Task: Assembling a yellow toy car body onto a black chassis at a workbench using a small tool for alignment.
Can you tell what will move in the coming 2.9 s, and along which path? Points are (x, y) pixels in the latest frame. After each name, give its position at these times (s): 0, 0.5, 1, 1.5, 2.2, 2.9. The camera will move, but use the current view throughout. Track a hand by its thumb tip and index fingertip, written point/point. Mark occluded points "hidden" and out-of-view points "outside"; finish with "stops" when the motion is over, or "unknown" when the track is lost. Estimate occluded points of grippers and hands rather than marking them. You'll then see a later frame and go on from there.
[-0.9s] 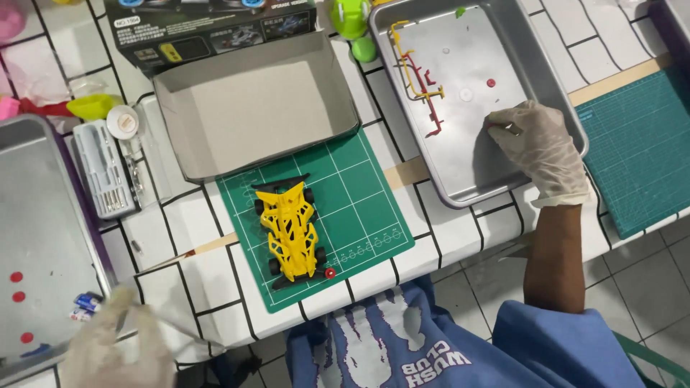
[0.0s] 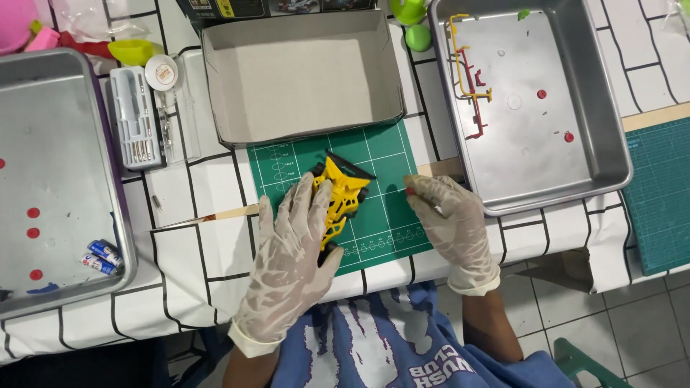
yellow toy car with black chassis: (333, 205) (318, 210) (314, 211) (315, 210) (315, 211) (322, 214)
small red roller: (410, 191) (405, 194) (369, 222) stops
left hand: (342, 246)/(324, 181) (325, 235)/(304, 180) (318, 237)/(303, 180) (319, 238)/(304, 179) (319, 237)/(304, 181) (332, 249)/(304, 192)
right hand: (409, 199)/(408, 179) (411, 197)/(404, 182) (367, 227)/(371, 215) (359, 242)/(371, 211) (382, 235)/(393, 229) (551, 115)/(560, 94)

